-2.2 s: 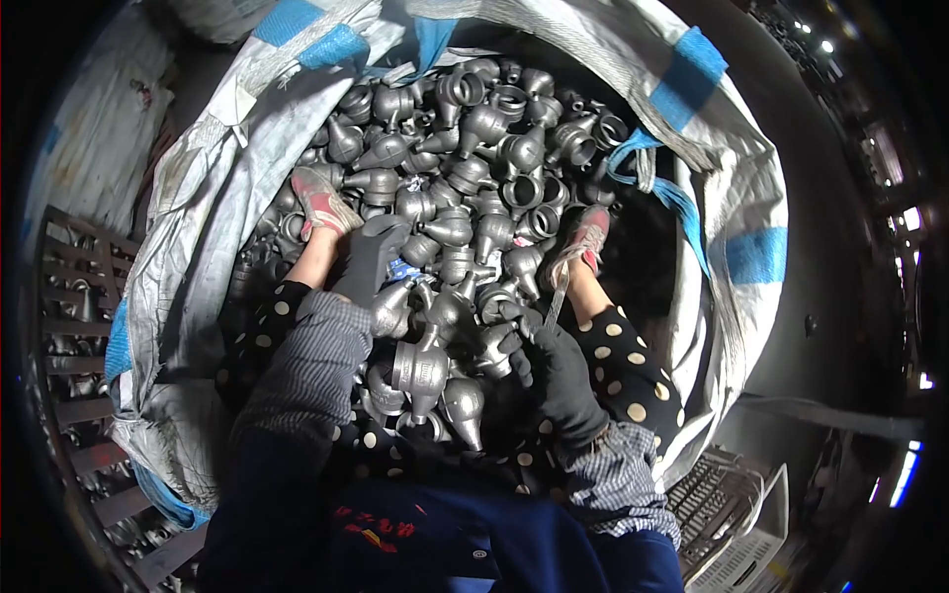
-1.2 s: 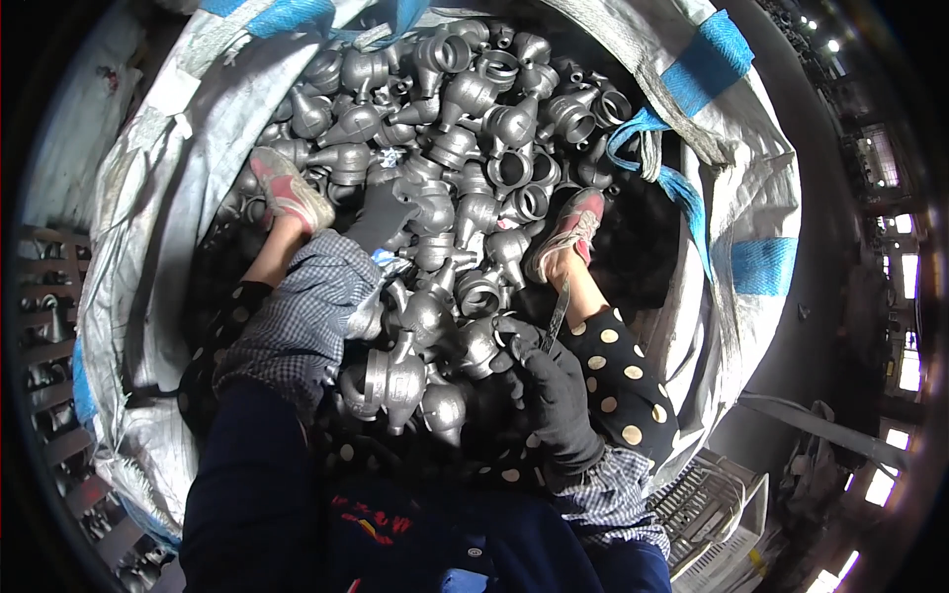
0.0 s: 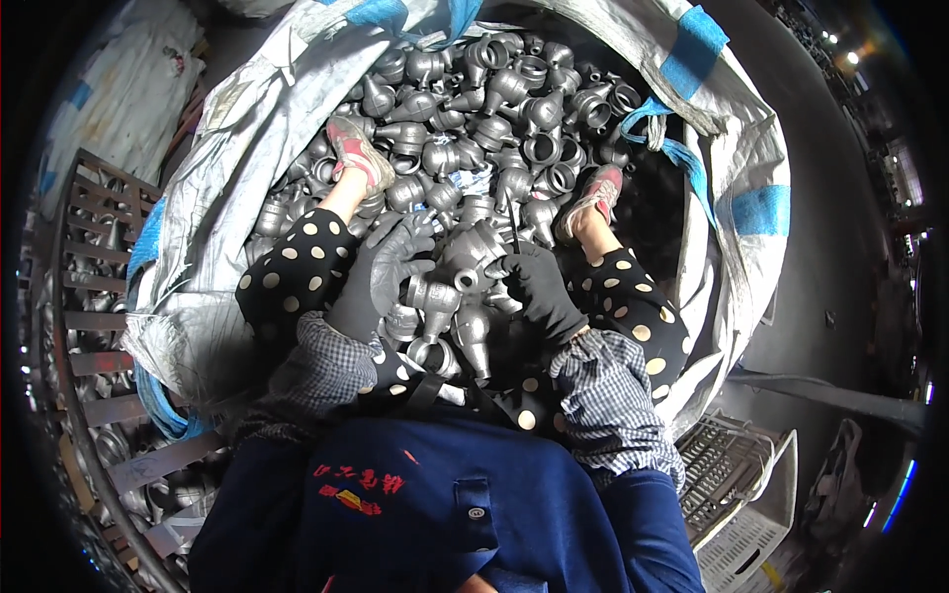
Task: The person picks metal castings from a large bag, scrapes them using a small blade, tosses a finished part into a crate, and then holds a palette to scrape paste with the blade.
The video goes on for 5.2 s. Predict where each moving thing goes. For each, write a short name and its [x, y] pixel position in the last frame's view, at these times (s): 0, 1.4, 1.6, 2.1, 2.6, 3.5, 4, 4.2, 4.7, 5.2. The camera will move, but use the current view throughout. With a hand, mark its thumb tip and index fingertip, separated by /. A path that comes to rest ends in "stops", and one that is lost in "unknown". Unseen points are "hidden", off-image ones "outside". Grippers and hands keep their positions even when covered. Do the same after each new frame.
small metal blade: [515, 230] [532, 234] [531, 236] [540, 226] [543, 228] [561, 249] [609, 212] [577, 219] [554, 225] [565, 248]
grey metal casting: [472, 255] [445, 232] [444, 229] [460, 228] [472, 236] [448, 242] [477, 287] [496, 285] stops
left hand: [406, 225]/[422, 217] [391, 220]/[410, 174] [390, 215]/[397, 172] [403, 234]/[417, 186] [432, 252]/[439, 207] [426, 249]/[434, 212] [475, 293]/[490, 282] [469, 298]/[483, 288] [411, 166]/[412, 160] [403, 124]/[385, 112]
right hand: [498, 265]/[496, 265] [494, 277]/[490, 249] [497, 264]/[490, 245] [520, 248]/[504, 242] [523, 248]/[513, 254] [507, 243]/[498, 230] [564, 227]/[553, 217] [547, 240]/[538, 230] [532, 248]/[518, 243] [537, 265]/[523, 260]

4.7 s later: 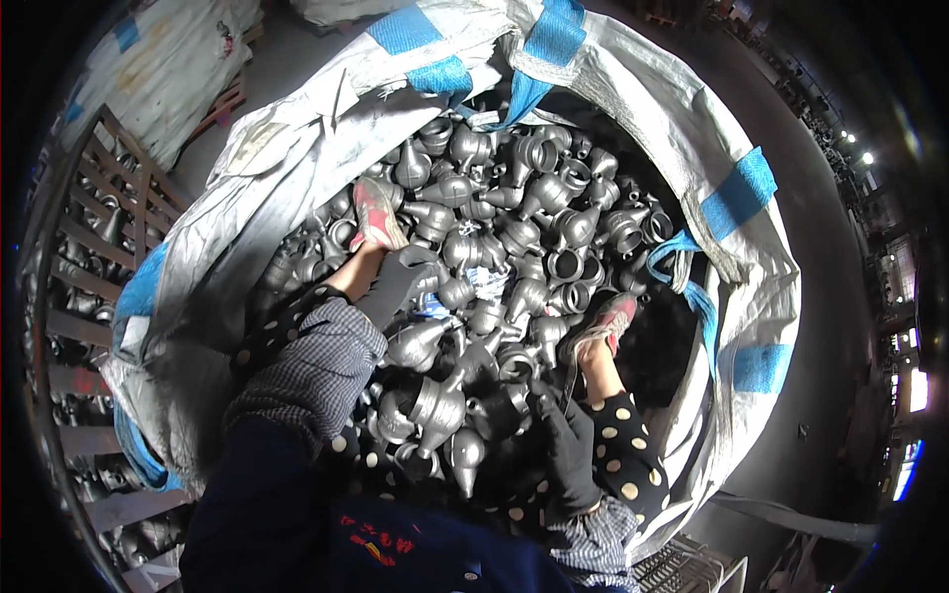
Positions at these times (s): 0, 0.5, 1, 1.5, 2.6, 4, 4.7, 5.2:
small metal blade: [571, 378] [575, 402] [578, 383] [558, 359] [511, 406] [548, 375] [582, 383] [568, 413]
grey metal casting: [448, 190] [436, 191] [459, 200] [518, 371] [463, 363] [487, 372] [462, 380] [468, 397]
left hand: [435, 268]/[438, 261] [431, 203]/[415, 182] [459, 207]/[450, 186] [477, 393]/[509, 376] [411, 319]/[451, 305] [434, 377]/[452, 326] [438, 374]/[442, 338] [451, 384]/[457, 347]
right hand: [545, 399]/[531, 387] [546, 415]/[533, 404] [546, 405]/[528, 396] [558, 377]/[519, 375] [491, 425]/[477, 420] [534, 390]/[515, 402] [565, 387]/[540, 384] [502, 415]/[496, 390]

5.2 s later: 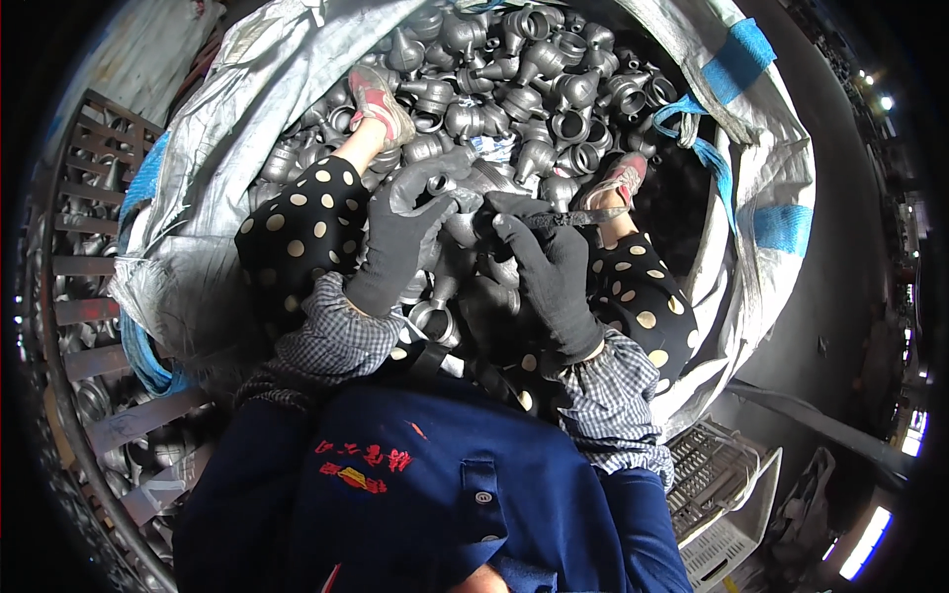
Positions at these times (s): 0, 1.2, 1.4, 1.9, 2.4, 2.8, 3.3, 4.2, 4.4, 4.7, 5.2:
small metal blade: [581, 218] [621, 229] [618, 236] [606, 243] [591, 222] [557, 198] [571, 193] [547, 195] [551, 197] [553, 196] [549, 205]
grey metal casting: [472, 208] [457, 313] stops
grey metal casting: [427, 95] [427, 95] [431, 90] [416, 100] [466, 77] [498, 129] [488, 149] [474, 168] [478, 179] [478, 181] [472, 176]
left hand: [454, 200]/[457, 163] [443, 101]/[444, 103] [433, 100]/[427, 81] [445, 115]/[432, 97] [432, 57]/[478, 58] [440, 99]/[510, 99] [423, 112]/[463, 88] [407, 147]/[436, 109] [413, 146]/[446, 113] [404, 158]/[445, 118] [395, 157]/[440, 120]
right hand: [509, 221]/[501, 199] [562, 240]/[548, 229] [571, 244]/[556, 238] [564, 255]/[550, 248] [560, 230]/[541, 220] [542, 216]/[517, 215] [542, 215]/[524, 199] [539, 212]/[515, 228] [547, 211]/[514, 231] [553, 206]/[517, 230] [543, 209]/[522, 228]

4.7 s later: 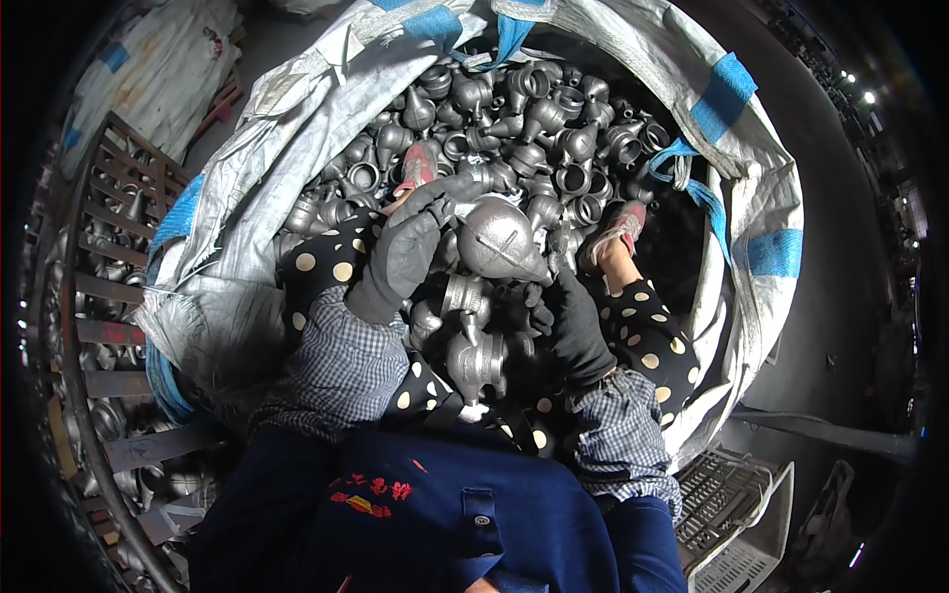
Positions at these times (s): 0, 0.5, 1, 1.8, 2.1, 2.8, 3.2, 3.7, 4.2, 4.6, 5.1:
small metal blade: [562, 249] [559, 258] [553, 257] [545, 256] [547, 259] [587, 234] [622, 256] [722, 330] [776, 380] [801, 407] [808, 350]
grey metal casting: [497, 239] [491, 234] [487, 245] [490, 243] [503, 248] [479, 256] [492, 265] [497, 250] [541, 235] [795, 361] hidden
left hand: [434, 219]/[467, 181] [426, 217]/[462, 183] [431, 217]/[460, 187] [429, 233]/[463, 181] [446, 240]/[489, 191] [473, 231]/[480, 191] [493, 246]/[496, 208] [426, 196]/[449, 177] [449, 181]/[467, 161] [511, 213]/[513, 205] [437, 151]/[450, 160]
right hand: [563, 259]/[530, 282] [554, 262]/[535, 280] [534, 278]/[523, 286] [519, 298]/[513, 274] [524, 298]/[516, 273] [565, 246]/[546, 254] [556, 246]/[538, 233] [551, 267]/[541, 254] [618, 312]/[605, 294] [781, 394]/[771, 391] [807, 349]/[796, 342]

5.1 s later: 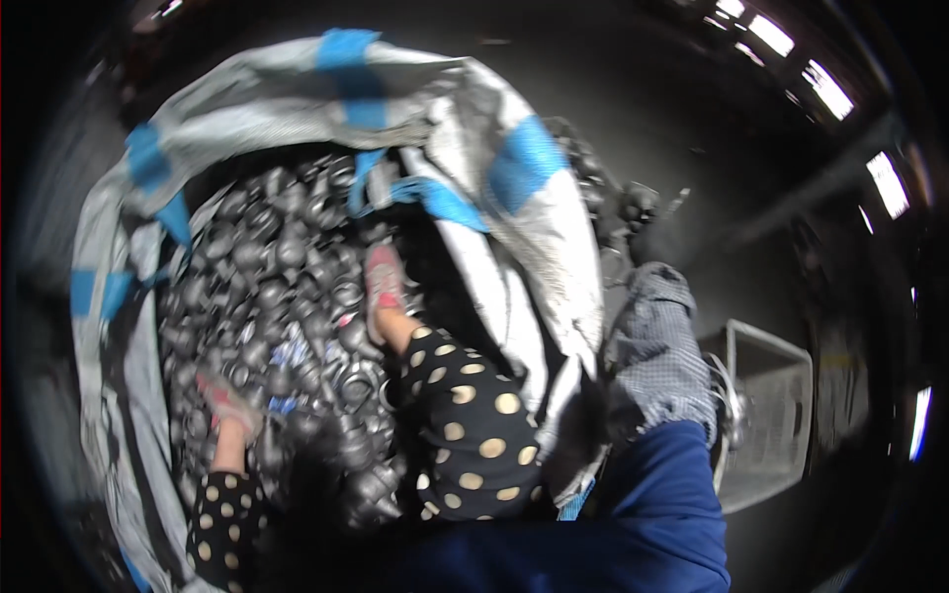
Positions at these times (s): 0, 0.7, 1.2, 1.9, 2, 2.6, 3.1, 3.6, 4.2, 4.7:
small metal blade: [672, 208] [337, 325] [376, 333] [311, 356] [321, 365] [317, 354] [303, 359] [291, 367] [315, 354] [297, 384]
grey metal casting: [255, 253] [255, 253] [273, 237] [252, 370] [251, 397] [258, 411] [249, 413] [251, 426] [261, 426] [257, 436]
left hand: [213, 359]/[232, 349] [247, 336]/[253, 332] [293, 246]/[299, 230] [269, 359]/[262, 345] [256, 372]/[254, 356] [232, 416]/[236, 394] [221, 408]/[228, 395] [214, 416]/[229, 399] [218, 410]/[232, 408] [221, 405]/[234, 404]
right hand: [670, 209]/[652, 212] [332, 368]/[322, 378] [358, 381]/[353, 383] [295, 395]/[305, 355] [298, 394]/[305, 366] [308, 400]/[298, 382] [310, 390]/[307, 399] [296, 384]/[284, 394] [320, 397]/[312, 386] [304, 420]/[295, 410]

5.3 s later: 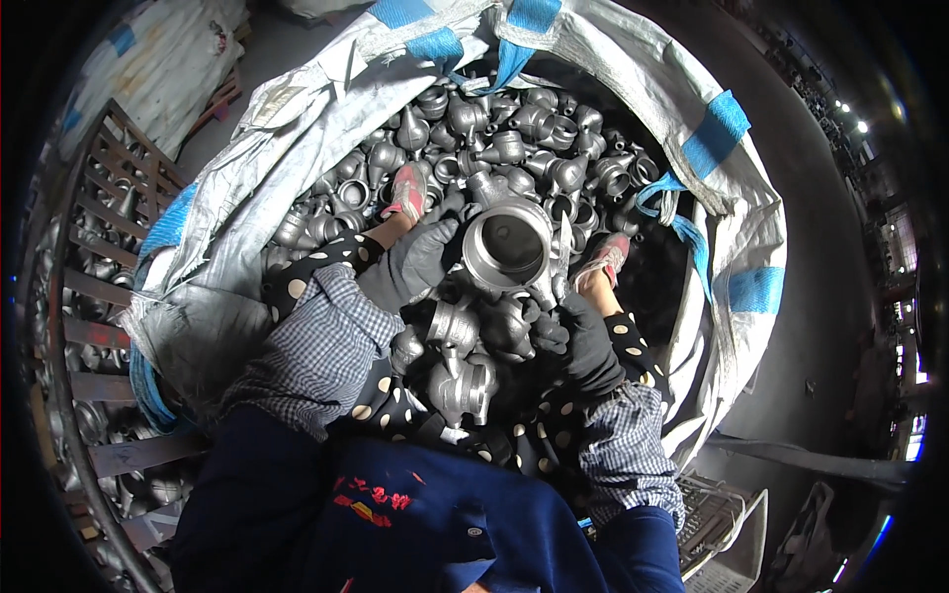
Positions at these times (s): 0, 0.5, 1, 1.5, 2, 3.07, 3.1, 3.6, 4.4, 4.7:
small metal blade: [564, 255] [574, 242] hidden hidden hidden hidden hidden hidden [554, 323] [567, 313]
grey metal casting: [507, 248] [468, 220] [151, 131] hidden hidden hidden hidden hidden hidden hidden
grey metal casting: hidden hidden hidden hidden [549, 264] [545, 238] [541, 244] [452, 298] [461, 284] [471, 291]
left hand: [457, 218]/[491, 201] [414, 195]/[478, 202] [123, 128]/[149, 104] [130, 95]/[158, 79] [369, 204]/[395, 200] [414, 205]/[431, 193] [424, 204]/[445, 193] [445, 253]/[493, 270] [417, 249]/[458, 249] [426, 253]/[456, 252]
right hand: [561, 288]/[531, 309] [558, 264]/[538, 300] [535, 269]/[519, 262] [541, 291]/[537, 277] [570, 231]/[565, 235] [578, 249]/[569, 251] [578, 255]/[569, 257] [527, 310]/[522, 277] [518, 348]/[503, 331] [528, 346]/[515, 327]

